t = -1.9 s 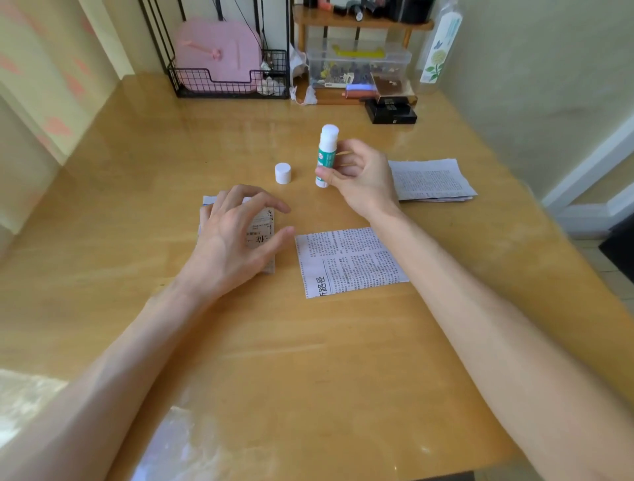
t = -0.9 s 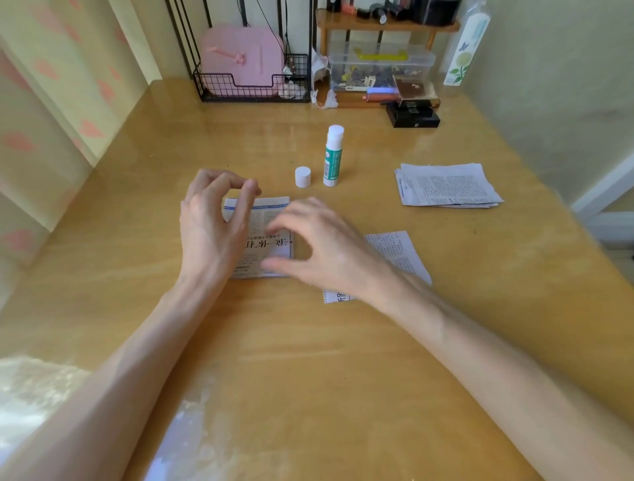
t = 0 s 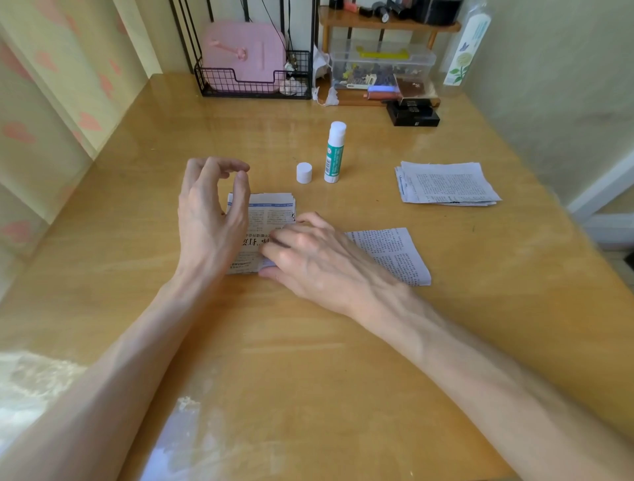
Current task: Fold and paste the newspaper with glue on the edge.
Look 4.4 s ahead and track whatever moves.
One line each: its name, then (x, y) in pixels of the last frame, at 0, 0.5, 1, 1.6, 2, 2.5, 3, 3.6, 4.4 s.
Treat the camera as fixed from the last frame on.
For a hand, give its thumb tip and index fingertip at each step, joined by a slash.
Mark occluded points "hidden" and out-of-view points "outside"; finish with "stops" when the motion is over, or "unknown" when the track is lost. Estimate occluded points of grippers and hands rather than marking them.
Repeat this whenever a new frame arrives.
newspaper piece with text columns: (258, 232) (260, 230) (308, 185) (384, 230) (385, 251) (377, 256) (378, 259) stops
left hand: (238, 175)/(243, 171) (238, 176)/(245, 171) (243, 161)/(261, 161) (300, 202)/(300, 187) (290, 207)/(297, 195) (300, 217)/(307, 203) (340, 268)/(333, 239) (339, 272)/(334, 224) (343, 275)/(335, 234)
right hand: (264, 263)/(280, 255) (285, 263)/(292, 270) (347, 176)/(347, 172) (411, 205)/(419, 201) (412, 228)/(418, 226) (405, 229)/(412, 225) (404, 233)/(412, 226) (404, 238)/(414, 224) (399, 242)/(412, 226)

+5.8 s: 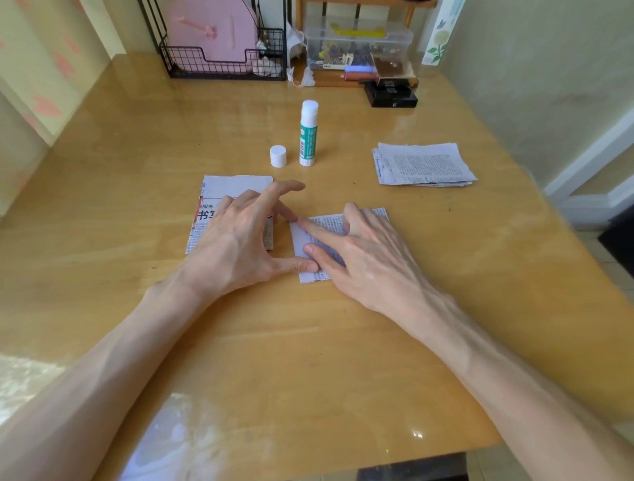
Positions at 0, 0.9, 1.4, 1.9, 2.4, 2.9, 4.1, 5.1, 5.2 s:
left hand: (320, 268)/(301, 188) (319, 275)/(301, 186) (318, 272)/(307, 194) (315, 270)/(310, 209) stops
right hand: (314, 240)/(305, 213) (316, 252)/(299, 232) (323, 235)/(315, 213) (387, 220)/(383, 215) (315, 248)/(295, 226) (381, 215)/(387, 246) (377, 211)/(404, 175) (344, 221)/(391, 172) (369, 218)/(411, 173)

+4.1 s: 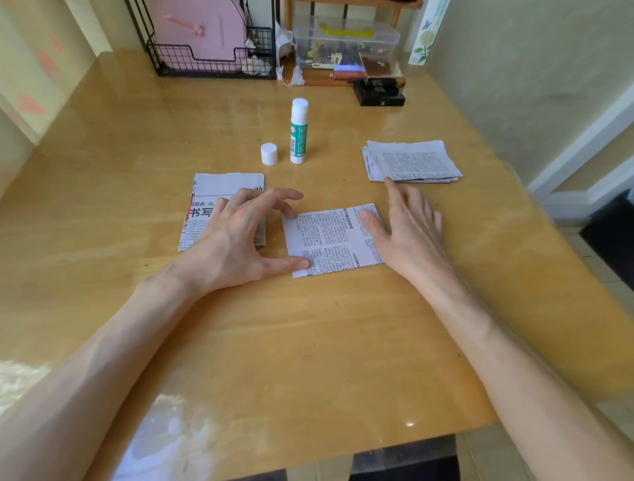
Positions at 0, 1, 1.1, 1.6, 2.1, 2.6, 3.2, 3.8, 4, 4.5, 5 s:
right hand: (367, 207)/(393, 172) (335, 217)/(380, 169) (359, 213)/(399, 170) (324, 227)/(360, 176) (296, 246)/(345, 179) (384, 220)/(420, 180) (298, 254)/(345, 191) (368, 247)/(415, 187) (391, 245)/(427, 189) (397, 217)/(391, 209) (354, 196)/(364, 191)

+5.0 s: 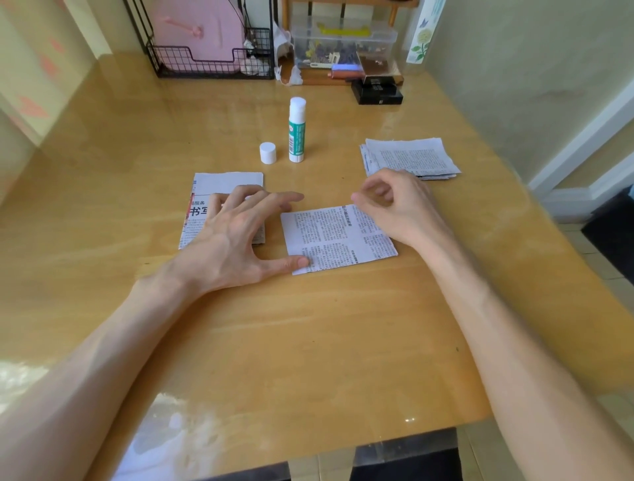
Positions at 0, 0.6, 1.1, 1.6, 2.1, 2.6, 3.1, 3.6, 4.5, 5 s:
newspaper piece with text columns: (337, 238) (339, 237) (341, 229) (322, 214) (317, 228) (314, 244) (320, 258) (321, 257) (312, 246) (306, 238)
newspaper piece with bold corner headline: hidden (336, 240) (337, 232) (318, 217) (314, 232) (313, 248) (320, 263) (321, 262) (312, 251) (305, 243)
left hand: (308, 261)/(299, 199) (309, 261)/(301, 202) (309, 257)/(299, 197) (276, 195)/(276, 200) (278, 195)/(274, 210) (290, 204)/(287, 211) (300, 216)/(299, 219) (302, 218)/(298, 227) (303, 216)/(291, 230) (298, 210)/(283, 223)
right hand: (353, 194)/(362, 188) (349, 211)/(365, 203) (364, 199)/(364, 198) (349, 193)/(350, 188) (335, 206)/(334, 198) (319, 225)/(317, 216) (314, 229)/(314, 227) (315, 227)/(315, 225) (316, 223)/(325, 224) (318, 214)/(325, 216)

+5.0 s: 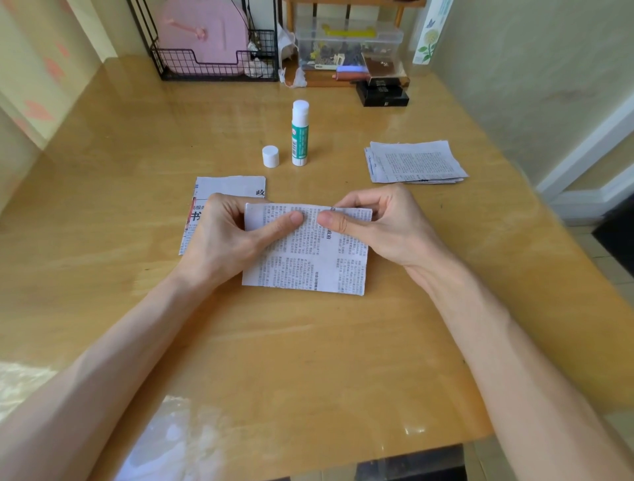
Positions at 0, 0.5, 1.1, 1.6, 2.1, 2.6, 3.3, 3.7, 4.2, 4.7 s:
newspaper piece with text columns: (307, 248) (301, 240) (298, 237) (297, 234) (301, 238) (310, 233) (312, 236) (316, 227) (316, 222) (317, 217)
newspaper piece with bold corner headline: (307, 250) (301, 242) (298, 239) (297, 236) (301, 240) (310, 235) (312, 238) (316, 229) (316, 224) (317, 219)
left hand: (300, 216)/(285, 229) (294, 210)/(279, 225) (289, 206)/(277, 220) (287, 203)/(276, 214) (297, 214)/(288, 218) (300, 212)/(295, 217) (300, 217)/(298, 220) (297, 212)/(298, 213) (285, 205)/(290, 201) (277, 201)/(281, 210)
right hand: (321, 220)/(328, 222) (329, 210)/(339, 213) (341, 198)/(349, 203) (337, 207)/(339, 209) (321, 219)/(322, 212) (321, 212)/(325, 214) (318, 217)/(320, 207) (316, 220)/(321, 205) (327, 212)/(329, 207) (335, 205)/(339, 208)

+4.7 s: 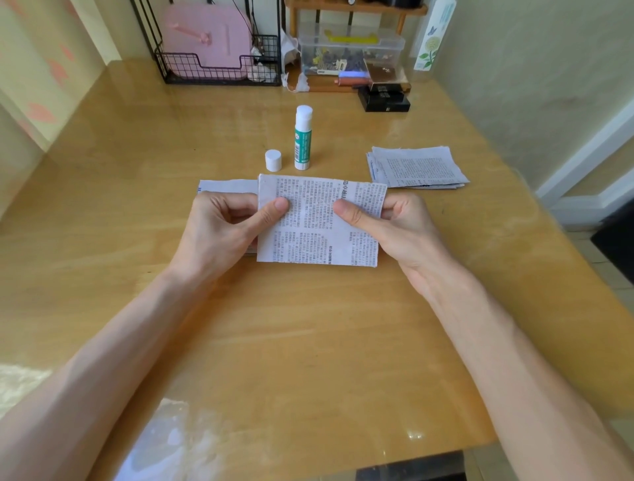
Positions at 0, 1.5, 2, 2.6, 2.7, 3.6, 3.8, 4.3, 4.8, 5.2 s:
newspaper piece with text columns: (320, 221) (313, 204) (304, 202) (312, 205) (312, 206) (312, 190) (311, 188) (313, 192) (315, 188) (309, 184)
newspaper piece with bold corner headline: (320, 223) (313, 206) (304, 204) (312, 207) (312, 208) (312, 193) (311, 190) (313, 194) (315, 190) (309, 186)
left hand: (281, 205)/(284, 214) (289, 208)/(291, 214) (292, 214)/(293, 211) (298, 216)/(299, 221) (294, 214)/(295, 222) (294, 215)/(293, 225) (294, 223)/(291, 231) (299, 227)/(296, 230) (283, 205)/(287, 205) (273, 198)/(278, 201)
right hand: (338, 209)/(341, 213) (342, 206)/(342, 196) (322, 219)/(321, 211) (319, 219)/(321, 207) (319, 218)/(321, 208) (317, 226)/(322, 227) (314, 225)/(316, 225) (313, 229)/(316, 223) (330, 216)/(328, 217) (337, 215)/(335, 211)

